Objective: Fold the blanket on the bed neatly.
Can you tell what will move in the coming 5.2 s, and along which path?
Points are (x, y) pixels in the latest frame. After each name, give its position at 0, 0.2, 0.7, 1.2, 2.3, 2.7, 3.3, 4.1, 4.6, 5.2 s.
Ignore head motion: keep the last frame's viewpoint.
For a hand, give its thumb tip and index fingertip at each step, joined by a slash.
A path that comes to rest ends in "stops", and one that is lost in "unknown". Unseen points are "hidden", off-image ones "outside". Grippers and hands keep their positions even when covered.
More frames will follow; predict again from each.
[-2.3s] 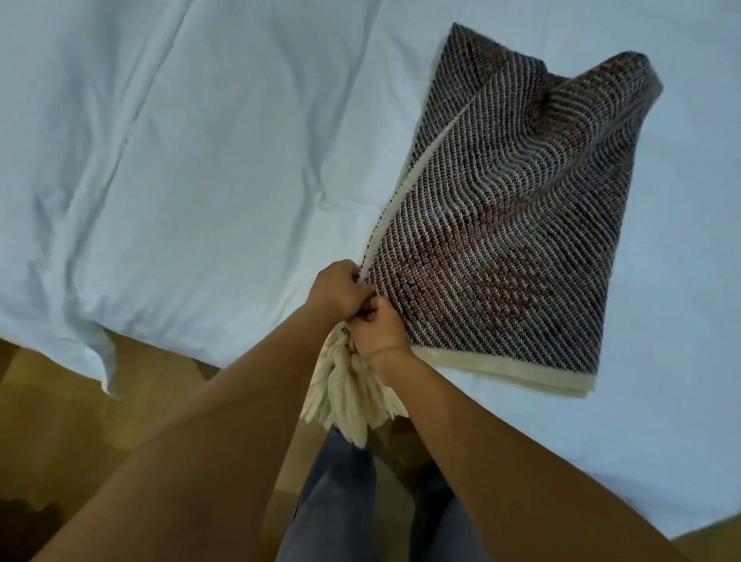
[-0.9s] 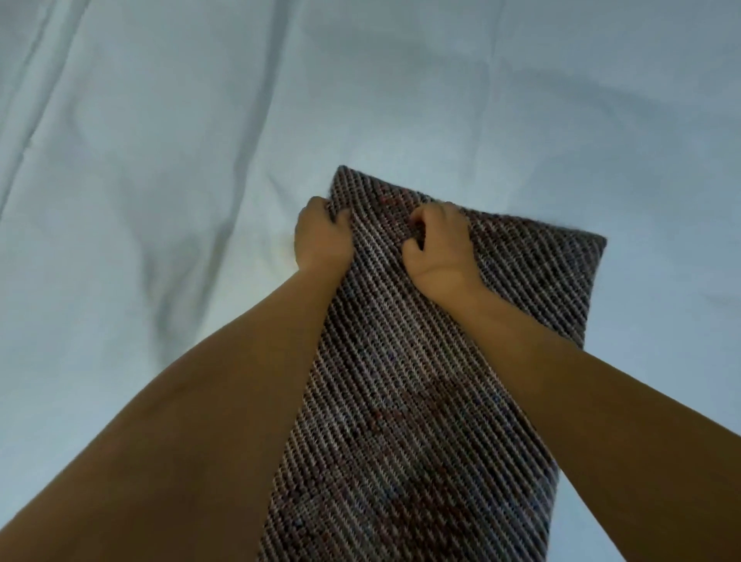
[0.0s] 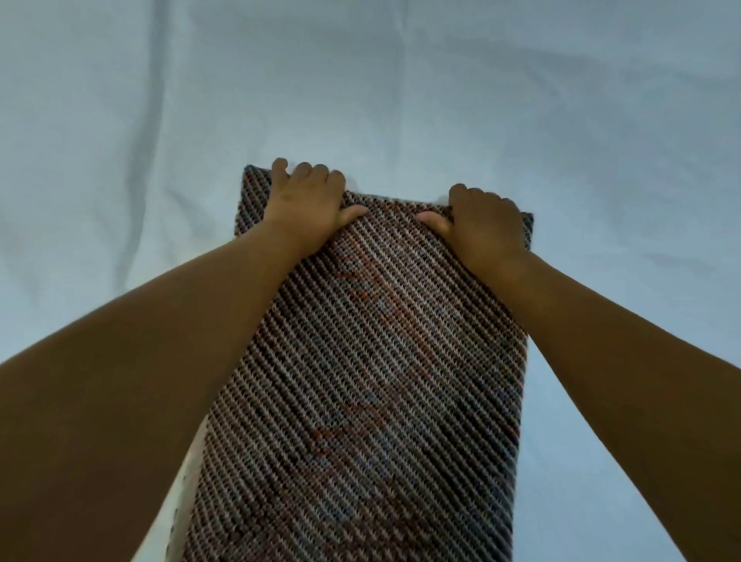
brown woven blanket with tassels: (370, 388) (371, 371) (371, 371) (364, 380) (372, 385) (365, 393) (365, 393) (365, 393) (371, 401) outside
left hand: (365, 202)/(327, 182) (358, 185)/(318, 173) (331, 180)/(276, 187) (423, 312)/(417, 265) (295, 351)/(260, 303) (284, 496)/(262, 445) (268, 489)/(241, 429) (351, 226)/(322, 152) (341, 237)/(309, 193) (215, 444)/(210, 415)
right hand: (416, 208)/(450, 200) (426, 186)/(456, 188) (449, 206)/(485, 205) (431, 298)/(453, 260) (422, 372)/(453, 333) (321, 501)/(339, 447) (412, 509)/(451, 455) (417, 247)/(437, 197) (414, 233)/(452, 206) (504, 456)/(523, 420)

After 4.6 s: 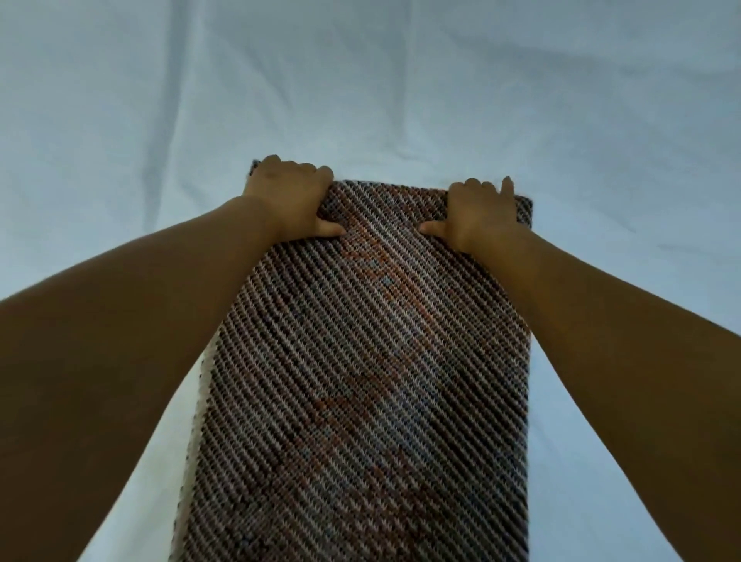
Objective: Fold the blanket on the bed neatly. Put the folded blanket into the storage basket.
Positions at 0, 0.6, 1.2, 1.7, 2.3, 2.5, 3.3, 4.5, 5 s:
brown woven blanket with tassels: (376, 388) (346, 542) (354, 513) (350, 532) (361, 477) (361, 477) outside hidden hidden
left hand: (348, 226)/(317, 185) (223, 409)/(218, 379) outside (313, 526)/(304, 464) (305, 464)/(257, 402) (284, 480)/(226, 421) outside unknown
right hand: (419, 224)/(456, 198) (510, 428)/(527, 390) outside (317, 540)/(337, 472) (373, 477)/(393, 416) (412, 490)/(440, 439) outside unknown

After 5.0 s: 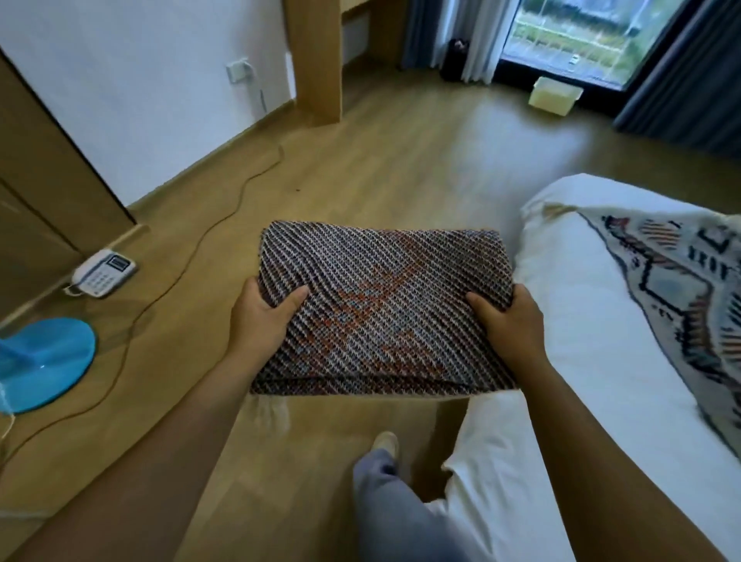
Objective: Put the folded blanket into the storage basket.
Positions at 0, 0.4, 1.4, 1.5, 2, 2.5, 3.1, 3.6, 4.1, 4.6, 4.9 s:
brown woven blanket with tassels: (386, 309) (465, 194) (541, 73) (549, 65) (569, 28) (598, 9) outside (614, 6) (600, 46) (560, 83) (554, 92)
left hand: (304, 284)/(276, 281) (411, 161)/(392, 160) (511, 48)/(499, 50) (520, 41)/(508, 44) (547, 9)/(537, 10) outside outside outside/(588, 3) (576, 47)/(578, 45) (542, 83)/(539, 83) (535, 90)/(535, 91)
right hand: (468, 290)/(488, 288) (532, 188)/(549, 195) (584, 71)/(593, 78) (592, 60)/(601, 66) (608, 26)/(615, 29) (631, 9)/(636, 12) outside (636, 9)/(638, 8) (616, 51)/(618, 51) (576, 90)/(577, 89) (569, 100)/(569, 100)

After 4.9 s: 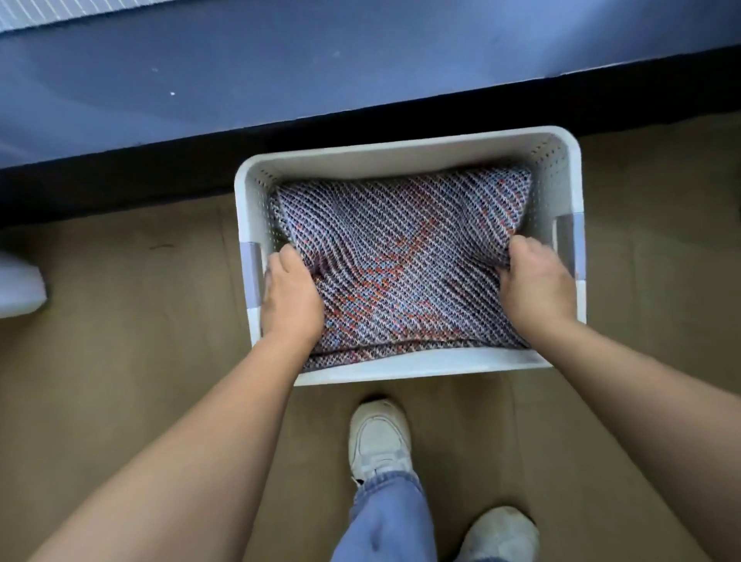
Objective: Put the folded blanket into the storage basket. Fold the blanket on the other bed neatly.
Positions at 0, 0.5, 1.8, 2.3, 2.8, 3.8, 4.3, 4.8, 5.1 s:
left hand: (288, 286)/(288, 255) (360, 349)/(321, 296) unknown
right hand: (516, 267)/(513, 261) (559, 363)/(562, 301) unknown

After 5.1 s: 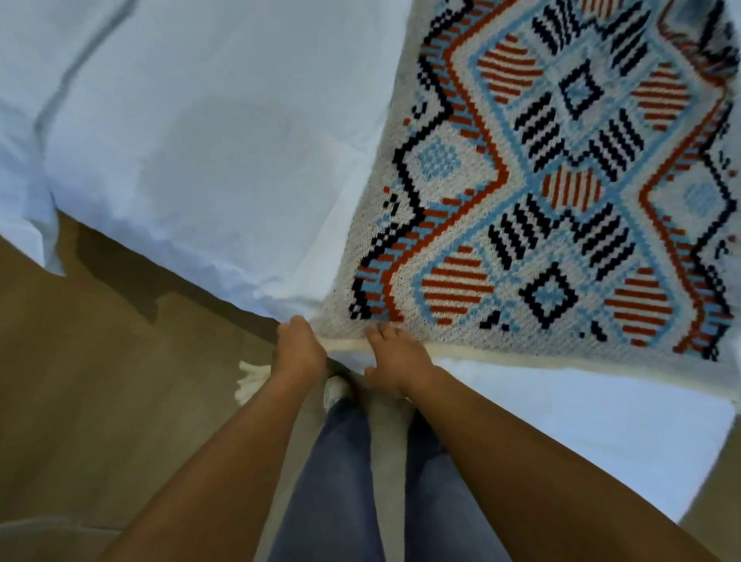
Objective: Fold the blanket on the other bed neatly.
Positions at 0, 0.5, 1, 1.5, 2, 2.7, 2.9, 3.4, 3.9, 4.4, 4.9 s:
gray geometric patterned blanket with tassels: (573, 127) (579, 142) (579, 142) (549, 204) (618, 223) (495, 143) (495, 143) (495, 143) (495, 143) (495, 143) (510, 153)
left hand: (310, 341)/(307, 333) (447, 326)/(438, 301) (653, 388)/(649, 357) (638, 374)/(640, 356) (686, 471)/(668, 451) outside outside outside outside outside/(715, 23) (708, 35)/(689, 31)
right hand: (364, 365)/(367, 320) (475, 360)/(483, 319) (714, 413)/(716, 382) (724, 403)/(706, 378) outside/(739, 454) outside outside outside outside outside outside

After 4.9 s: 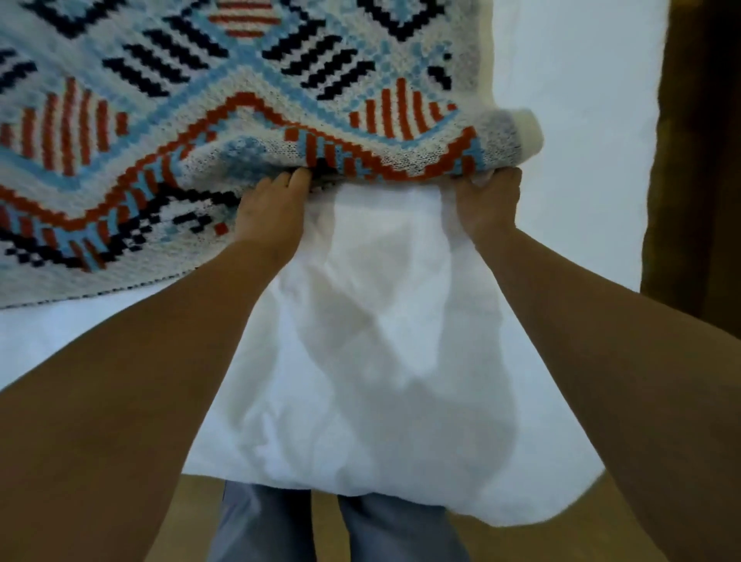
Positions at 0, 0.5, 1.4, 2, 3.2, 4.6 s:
gray geometric patterned blanket with tassels: (185, 104) (175, 83) (43, 68) outside outside outside
left hand: (289, 195)/(296, 174) (308, 279)/(308, 273) (239, 178)/(266, 218) outside outside outside
right hand: (450, 168)/(478, 165) (599, 189)/(581, 160) (257, 209)/(258, 224) outside outside outside

